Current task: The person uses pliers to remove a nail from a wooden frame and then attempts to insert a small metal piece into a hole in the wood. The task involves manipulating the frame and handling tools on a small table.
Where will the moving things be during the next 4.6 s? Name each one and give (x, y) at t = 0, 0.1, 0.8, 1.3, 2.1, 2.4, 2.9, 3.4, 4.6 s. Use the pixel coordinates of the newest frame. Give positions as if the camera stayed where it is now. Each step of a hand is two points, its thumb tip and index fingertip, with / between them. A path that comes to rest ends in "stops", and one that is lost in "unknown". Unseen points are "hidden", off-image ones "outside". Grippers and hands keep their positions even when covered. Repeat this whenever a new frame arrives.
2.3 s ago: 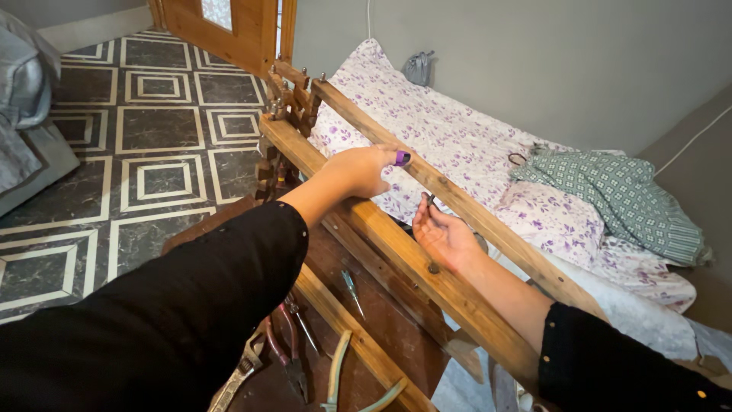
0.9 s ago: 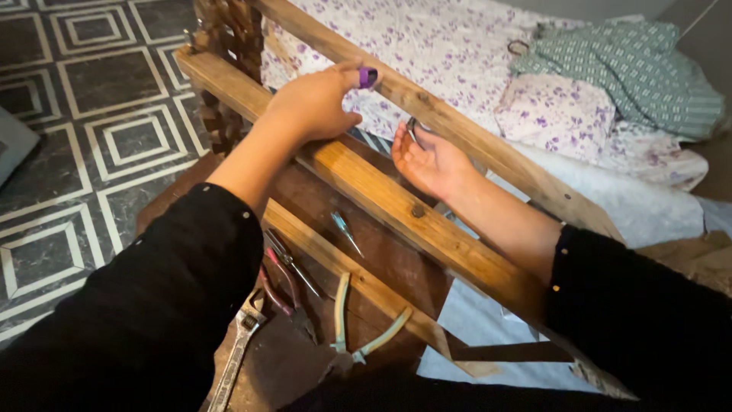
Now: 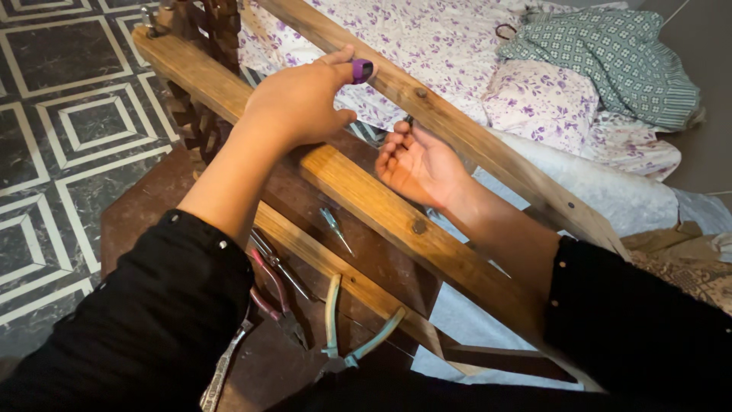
small dark metal bolt: (408, 120) (408, 119) (404, 120) (406, 121) (405, 118) (410, 107) stops
left hand: (345, 120)/(358, 70) (343, 120)/(357, 70) (342, 123)/(355, 73) (343, 123)/(357, 73) (345, 127)/(357, 75) (350, 120)/(363, 65) (355, 113)/(368, 62) stops
right hand: (412, 121)/(405, 130) (411, 119)/(405, 131) (408, 130)/(400, 124) (413, 118)/(399, 130) (409, 120)/(401, 128) (411, 112)/(393, 114) (415, 107)/(407, 114) stops

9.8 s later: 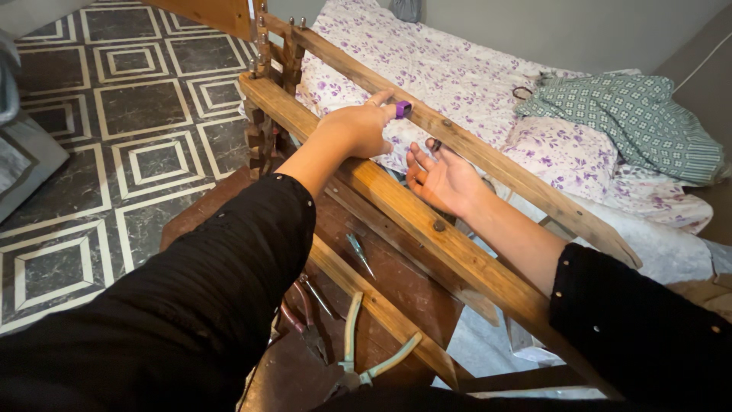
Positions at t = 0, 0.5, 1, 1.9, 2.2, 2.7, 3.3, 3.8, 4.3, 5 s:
left hand: (384, 153)/(405, 109) (386, 153)/(401, 109) (400, 122)/(396, 110) (405, 127)/(398, 111) (407, 128)/(400, 111) (413, 131)/(401, 110) (412, 136)/(399, 111) (410, 137)/(398, 110) (396, 145)/(395, 111) (388, 146)/(373, 132)
right hand: (439, 141)/(427, 145) (440, 144)/(426, 147) (438, 146)/(423, 148) (438, 147)/(423, 150) (442, 148)/(430, 149) (439, 148)/(424, 149) (439, 144)/(424, 146) (437, 144)/(423, 147) (441, 147)/(425, 149) (454, 227)/(436, 212)

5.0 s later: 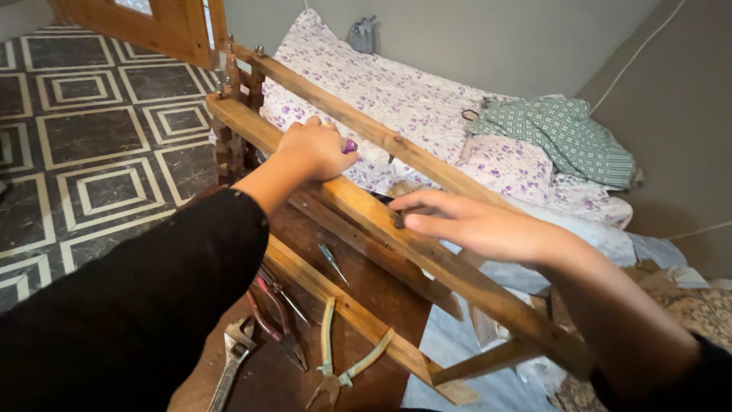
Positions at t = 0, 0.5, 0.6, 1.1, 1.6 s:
left hand: (356, 158)/(342, 147) (347, 143)/(341, 134) (324, 158)/(323, 141) outside outside
right hand: (418, 219)/(402, 210) (578, 189)/(563, 176) (561, 213)/(543, 203) (357, 389)/(358, 372) (321, 358)/(345, 342)

